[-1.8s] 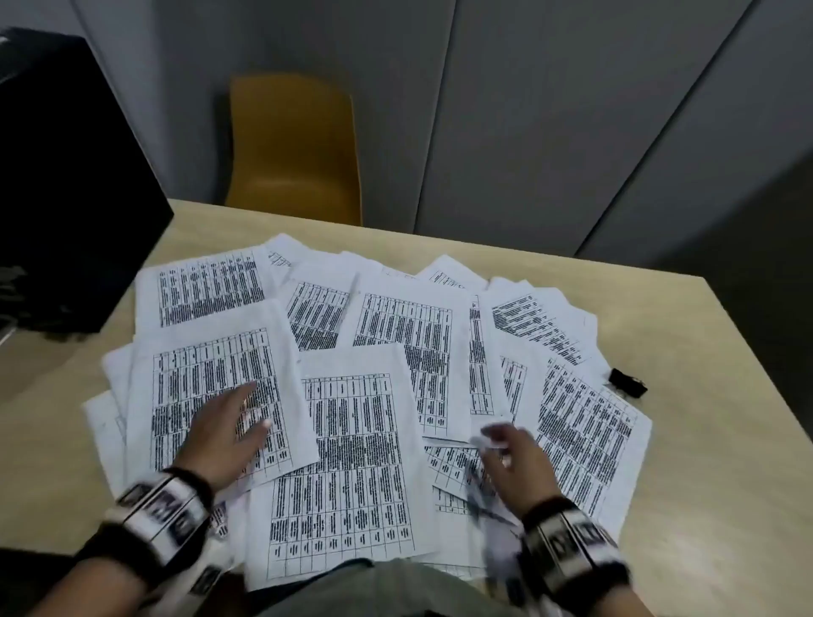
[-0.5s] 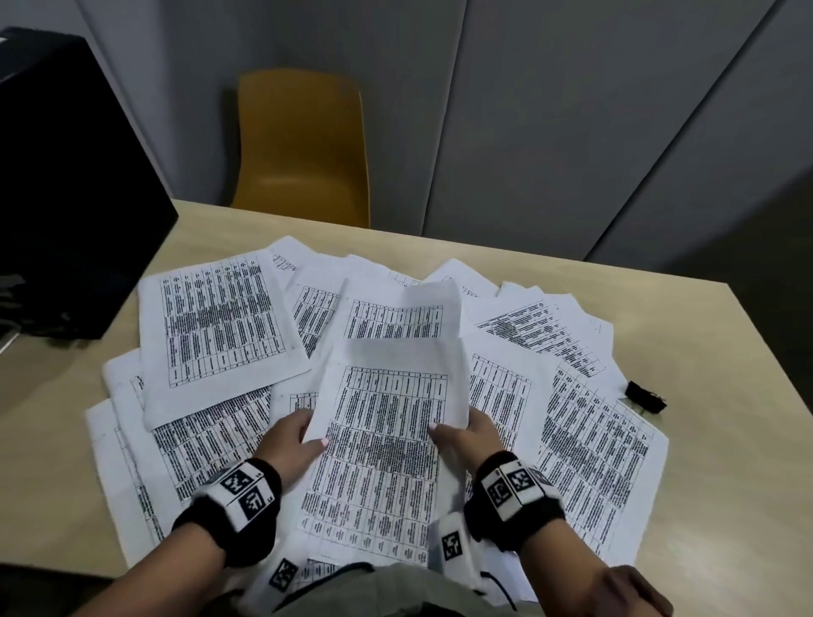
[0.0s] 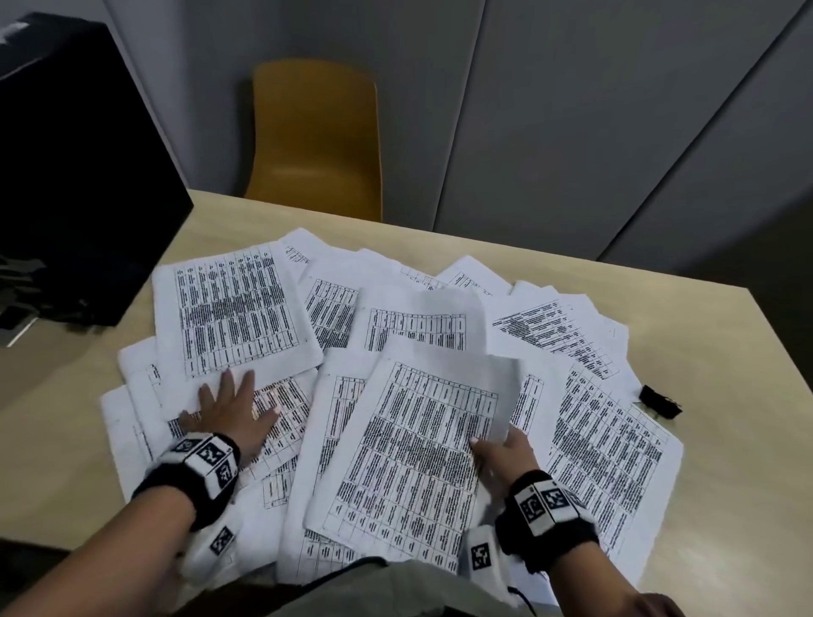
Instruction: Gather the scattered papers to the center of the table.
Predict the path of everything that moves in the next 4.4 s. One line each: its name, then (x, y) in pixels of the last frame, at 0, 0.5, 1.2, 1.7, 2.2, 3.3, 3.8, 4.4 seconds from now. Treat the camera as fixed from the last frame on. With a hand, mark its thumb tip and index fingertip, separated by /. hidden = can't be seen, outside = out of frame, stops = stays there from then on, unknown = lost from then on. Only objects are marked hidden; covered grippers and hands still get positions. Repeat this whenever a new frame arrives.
stack of printed white papers: (417, 454) (416, 452) (391, 429) (374, 414) (341, 414) (352, 420) (351, 416) (349, 412)
left hand: (278, 405)/(250, 370) (259, 408)/(199, 374) (232, 423)/(198, 411) (309, 445)/(301, 428) (281, 443)/(273, 433) (288, 446)/(284, 434) stops
right hand: (472, 442)/(478, 439) (475, 440)/(477, 439) (474, 440)/(479, 441) (444, 441)/(445, 435) (579, 448)/(608, 449) (528, 447)/(542, 457) (573, 391)/(583, 392) (546, 377)/(561, 377)

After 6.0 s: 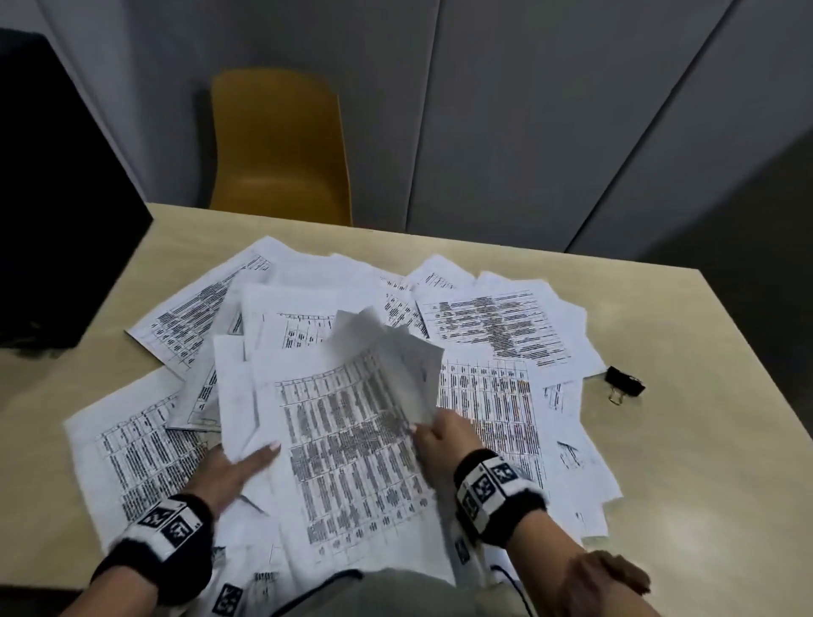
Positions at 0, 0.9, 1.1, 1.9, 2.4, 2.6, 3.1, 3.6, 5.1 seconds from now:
stack of printed white papers: (349, 452) (335, 445) (336, 441) (335, 443) (340, 447) (341, 445) (339, 446) (344, 440) (370, 436)
left hand: (281, 437)/(256, 442) (269, 463)/(261, 448) (268, 460)/(260, 445) (264, 461)/(256, 445) (266, 458)/(262, 441) (266, 460)/(264, 445) (267, 460)/(264, 445) (268, 459)/(263, 444) (272, 455)/(273, 449)
right hand: (413, 424)/(417, 439) (562, 359)/(577, 372) (540, 353)/(549, 362) (564, 422)/(558, 420) (513, 427)/(527, 424) (507, 436)/(519, 438) (533, 427)/(542, 435) (570, 394)/(573, 388) (449, 426)/(463, 428)

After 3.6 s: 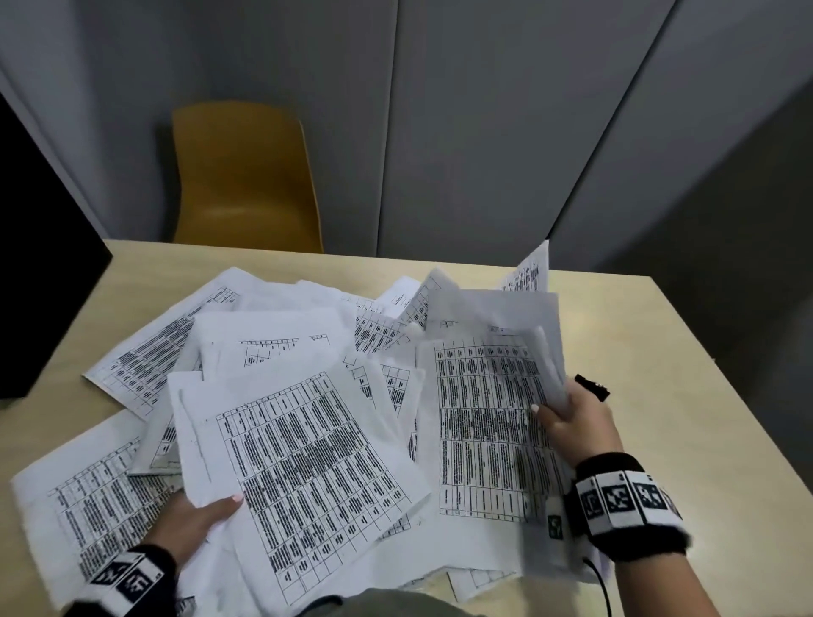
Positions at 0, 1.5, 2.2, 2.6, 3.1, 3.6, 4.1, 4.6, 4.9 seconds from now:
stack of printed white papers: (318, 471) (345, 464) (326, 466) (328, 462) (329, 460) (326, 459) (322, 459) (320, 461) (316, 471)
right hand: (536, 406)/(539, 400) (425, 447)/(439, 448) (464, 422)/(482, 419) (496, 437)/(521, 428) (477, 456)/(495, 451) (518, 442)/(527, 428) (562, 417)/(565, 416) (513, 334)/(514, 344) (424, 326)/(425, 334)

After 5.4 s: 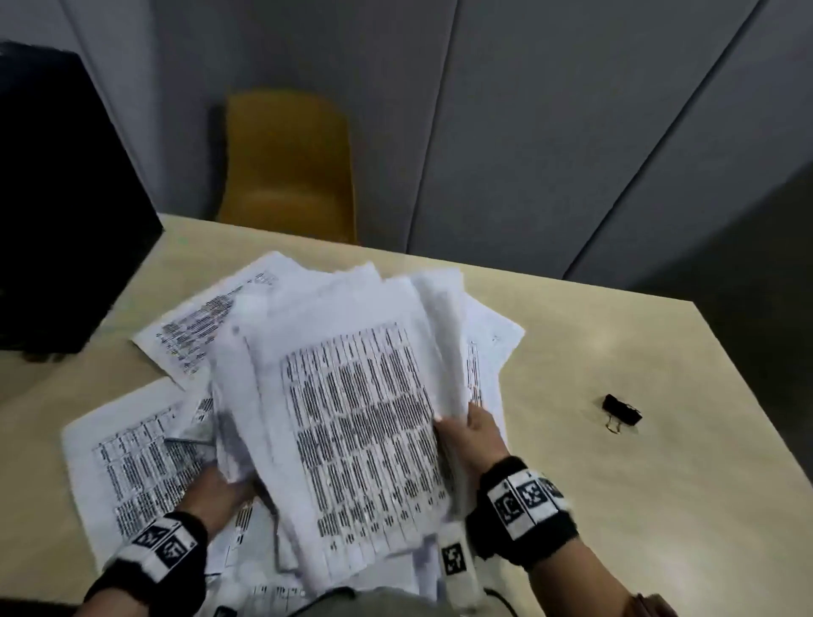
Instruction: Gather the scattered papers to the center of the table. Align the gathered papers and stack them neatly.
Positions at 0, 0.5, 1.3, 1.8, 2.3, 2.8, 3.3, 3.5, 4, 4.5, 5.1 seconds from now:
stack of printed white papers: (356, 433) (351, 455) (364, 444) (417, 445) (402, 446) (395, 450) (396, 451) (398, 448) (414, 452) (414, 443) (387, 421)
left hand: (267, 472)/(257, 463) (280, 455)/(256, 461) (296, 468)/(293, 451) (179, 437)/(126, 431) (242, 430)/(221, 414) (206, 440)/(188, 465) (211, 435)/(196, 441) (210, 435)/(207, 429) (151, 371)/(153, 356) (115, 297)/(105, 268) (303, 442)/(301, 420)
right hand: (430, 414)/(435, 418) (431, 458)/(437, 448) (432, 465)/(434, 435) (483, 469)/(487, 466) (480, 474)/(484, 470) (476, 479)/(479, 476) (473, 477)/(481, 479) (476, 478)/(480, 475) (477, 478)/(481, 466) (472, 464)/(484, 460) (482, 451)/(480, 449)

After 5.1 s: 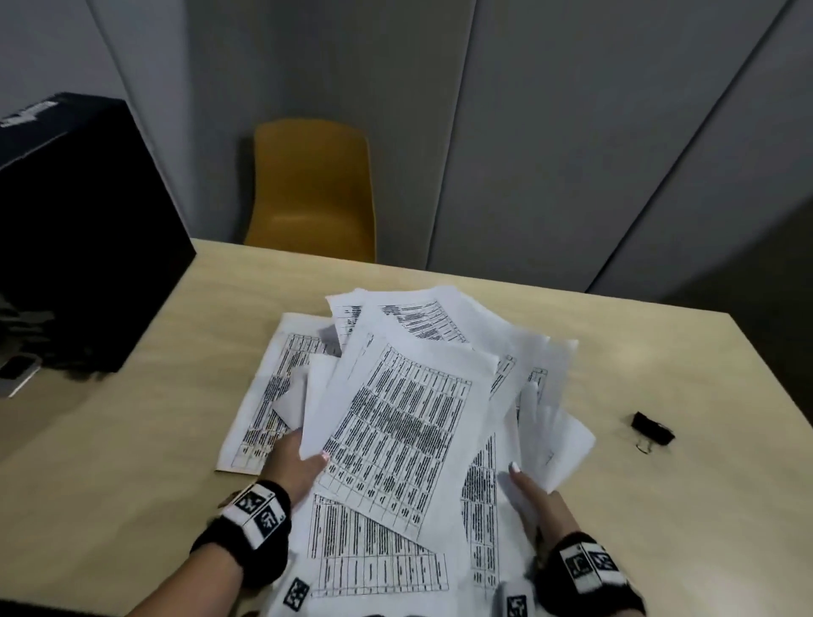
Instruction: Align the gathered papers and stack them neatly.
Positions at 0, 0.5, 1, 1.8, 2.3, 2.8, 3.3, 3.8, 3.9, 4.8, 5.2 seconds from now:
stack of printed white papers: (406, 439) (442, 446) (460, 448) (455, 443) (452, 445) (451, 447) (448, 450) (456, 456) (454, 456) (451, 440) (441, 415)
left hand: (324, 460)/(322, 437) (372, 472)/(357, 438) (311, 406)/(282, 383) (328, 416)/(315, 417) (313, 411)/(300, 413) (303, 441)/(305, 421) (286, 448)/(284, 442) (174, 370)/(170, 370) (173, 350)/(164, 349) (369, 453)/(341, 441) (354, 460)/(347, 441)
right hand: (504, 471)/(502, 469) (487, 494)/(506, 490) (508, 492)/(517, 490) (502, 479)/(513, 473) (509, 500)/(517, 478) (507, 502)/(512, 481) (508, 502)/(513, 479) (506, 501)/(510, 483) (507, 501)/(510, 481) (494, 505)/(515, 493) (481, 496)/(488, 475)

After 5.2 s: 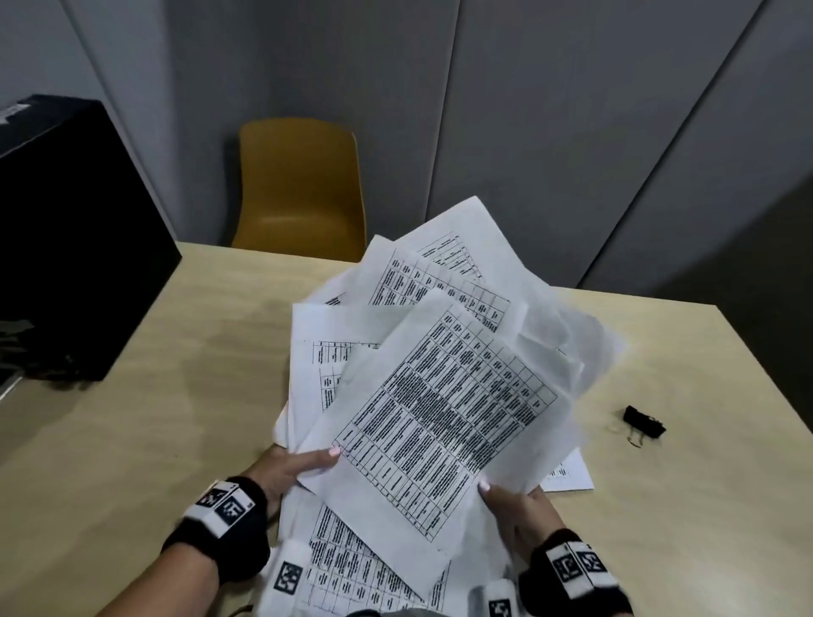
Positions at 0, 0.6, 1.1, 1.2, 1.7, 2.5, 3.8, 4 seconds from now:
stack of printed white papers: (432, 413) (329, 409) (312, 405) (314, 406) (316, 415) (320, 418) (366, 449) (377, 437)
left hand: (344, 462)/(338, 443) (252, 454)/(248, 457) (235, 456)/(228, 486) (238, 454)/(235, 482) (238, 468)/(237, 474) (240, 467)/(240, 472) (280, 469)/(277, 463) (293, 464)/(294, 465)
right hand: (474, 493)/(480, 473) (480, 435)/(500, 413) (486, 427)/(511, 405) (493, 402)/(532, 392) (461, 389)/(524, 350) (488, 425)/(490, 416) (447, 446)/(475, 434) (453, 446)/(500, 429)

